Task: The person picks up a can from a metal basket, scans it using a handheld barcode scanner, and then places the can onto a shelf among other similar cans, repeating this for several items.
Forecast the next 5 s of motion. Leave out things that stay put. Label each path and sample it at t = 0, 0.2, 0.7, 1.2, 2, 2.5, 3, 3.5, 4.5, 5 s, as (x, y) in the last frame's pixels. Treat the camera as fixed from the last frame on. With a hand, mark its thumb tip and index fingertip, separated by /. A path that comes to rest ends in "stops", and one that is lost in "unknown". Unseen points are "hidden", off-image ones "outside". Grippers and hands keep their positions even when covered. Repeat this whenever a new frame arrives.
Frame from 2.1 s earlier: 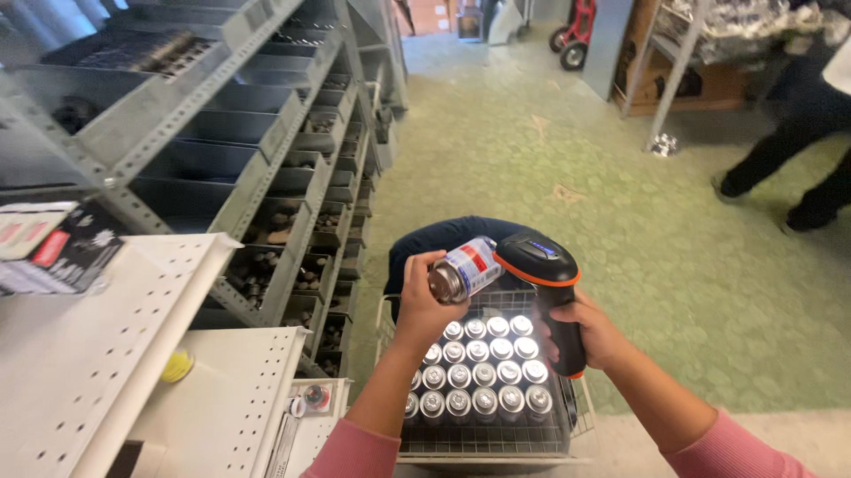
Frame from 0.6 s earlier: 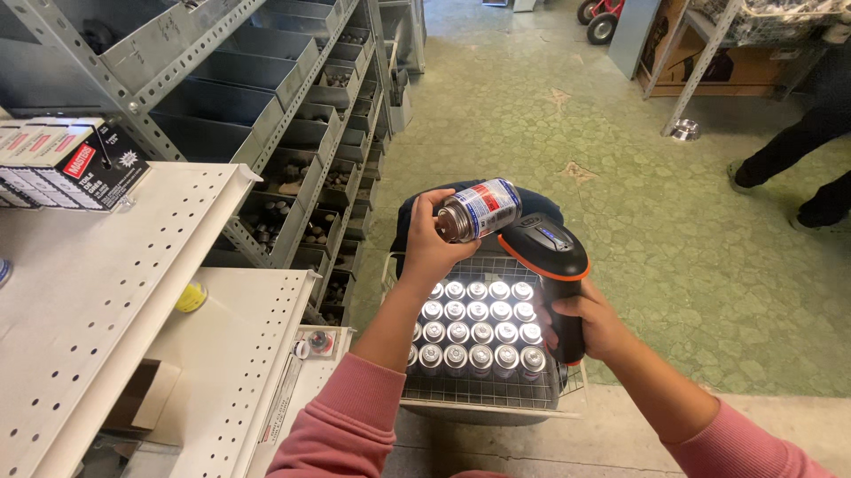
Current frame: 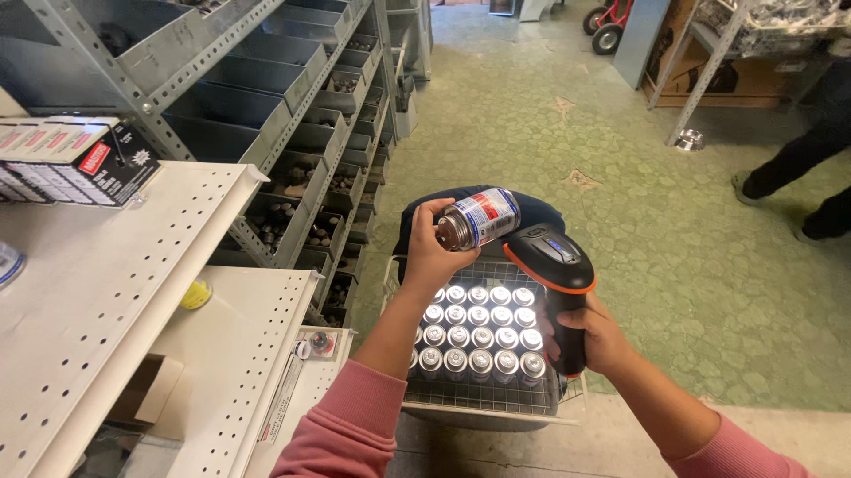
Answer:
black and orange barcode scanner: (560, 283) (558, 277) (472, 264) (216, 366) outside outside outside outside outside (347, 341)
small metal can with blue and white label: (479, 219) (473, 220) (375, 252) outside outside outside outside outside outside outside
left hand: (478, 252)/(451, 204) (473, 253)/(446, 204) (378, 273)/(340, 225) outside outside outside outside outside outside (267, 452)/(261, 415)
right hand: (559, 322)/(537, 288) (557, 315)/(535, 282) (481, 298)/(456, 282) (244, 396)/(244, 410) outside outside outside outside outside (365, 364)/(340, 355)

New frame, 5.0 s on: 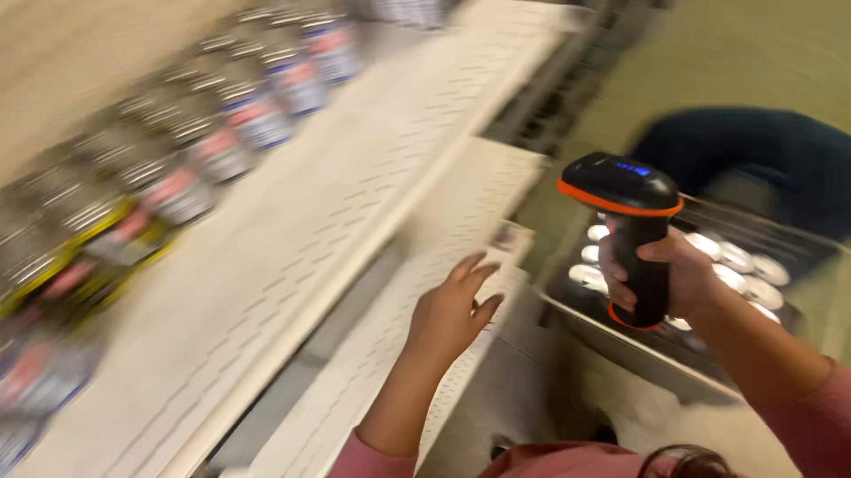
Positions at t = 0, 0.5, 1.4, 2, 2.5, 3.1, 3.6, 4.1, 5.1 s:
black and orange barcode scanner: (630, 226) (823, 351) (824, 423) outside outside outside outside outside outside
small metal can with blue and white label: hidden (770, 321) (786, 319) outside outside outside outside outside outside
left hand: (499, 296)/(498, 265) (619, 335)/(616, 319) (717, 367)/(746, 341) (753, 351)/(757, 319) (784, 205)/(774, 214) (831, 75)/(812, 94) outside/(840, 79) outside/(848, 91) outside/(845, 98)
right hand: (648, 255)/(610, 237) (816, 351)/(806, 339) (820, 426)/(804, 431) outside outside outside outside outside outside

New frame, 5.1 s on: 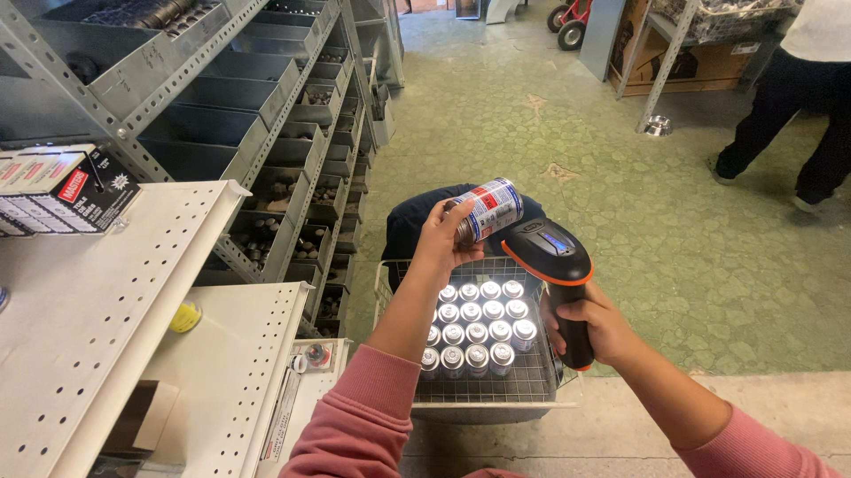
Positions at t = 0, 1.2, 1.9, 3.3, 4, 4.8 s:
black and orange barcode scanner: (558, 276) (491, 251) (234, 367) outside outside outside
small metal can with blue and white label: (484, 211) (406, 230) outside outside outside outside
left hand: (472, 201)/(466, 202) (406, 228)/(379, 214) outside outside outside outside
right hand: (560, 314)/(538, 281) (493, 282)/(472, 256) (260, 390)/(223, 389) outside outside outside

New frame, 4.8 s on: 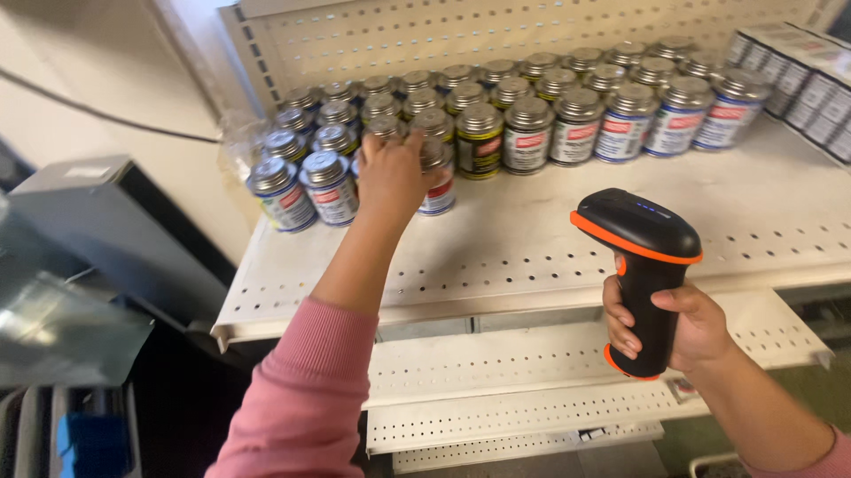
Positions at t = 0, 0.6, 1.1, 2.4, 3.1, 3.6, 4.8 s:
black and orange barcode scanner: (644, 266) outside outside outside outside outside outside
small metal can with blue and white label: (435, 179) (451, 198) stops
left hand: (451, 180)/(430, 137) (786, 425)/(807, 413) outside outside outside outside outside
right hand: (656, 301)/(622, 278) outside outside outside outside outside outside

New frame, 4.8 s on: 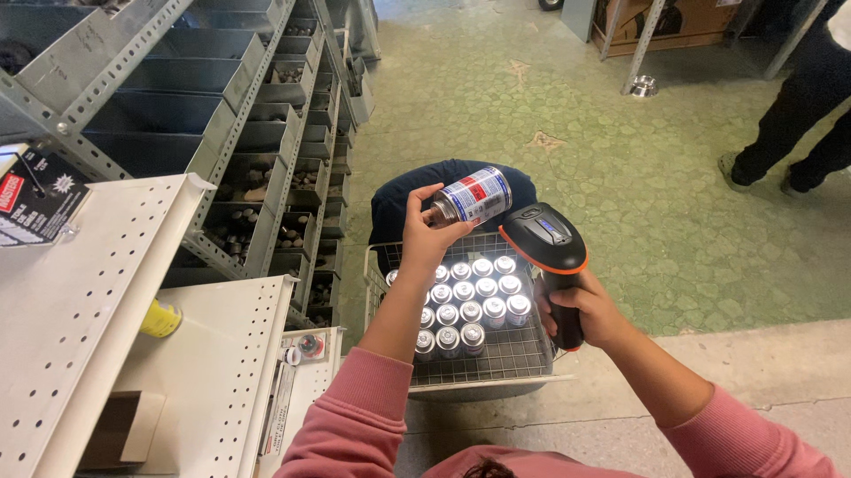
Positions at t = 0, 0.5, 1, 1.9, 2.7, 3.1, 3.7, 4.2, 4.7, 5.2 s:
black and orange barcode scanner: (553, 263) (554, 270) (552, 269) (425, 237) outside outside outside outside outside outside
small metal can with blue and white label: (471, 199) (471, 201) (471, 200) (293, 238) outside outside outside outside outside outside
left hand: (474, 227)/(441, 187) (474, 230)/(442, 190) (474, 230)/(441, 190) (317, 258)/(258, 212) outside outside outside outside outside outside
right hand: (551, 298)/(533, 266) (553, 305)/(532, 281) (552, 306)/(531, 284) (443, 281)/(415, 267) outside outside outside outside outside outside

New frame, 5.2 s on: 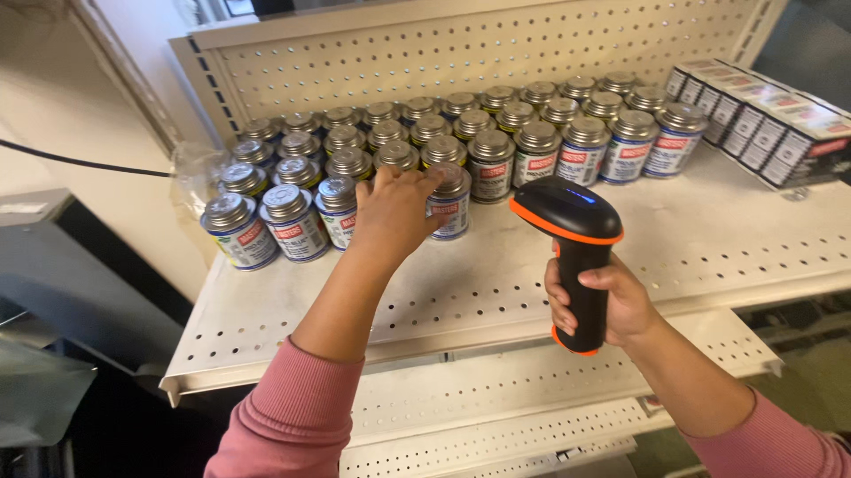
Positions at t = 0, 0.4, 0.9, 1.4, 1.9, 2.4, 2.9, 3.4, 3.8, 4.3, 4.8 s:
black and orange barcode scanner: (576, 250) (585, 263) (612, 283) outside outside outside outside outside outside outside outside
small metal can with blue and white label: (448, 203) (444, 204) (452, 206) (466, 218) hidden hidden hidden hidden hidden hidden hidden
left hand: (443, 221)/(442, 177) (450, 224)/(445, 176) (460, 234)/(448, 179) (722, 343)/(684, 303) outside outside outside outside outside outside outside
right hand: (585, 279)/(551, 275) (590, 294)/(554, 265) (619, 317)/(583, 307) outside outside outside outside outside outside outside outside

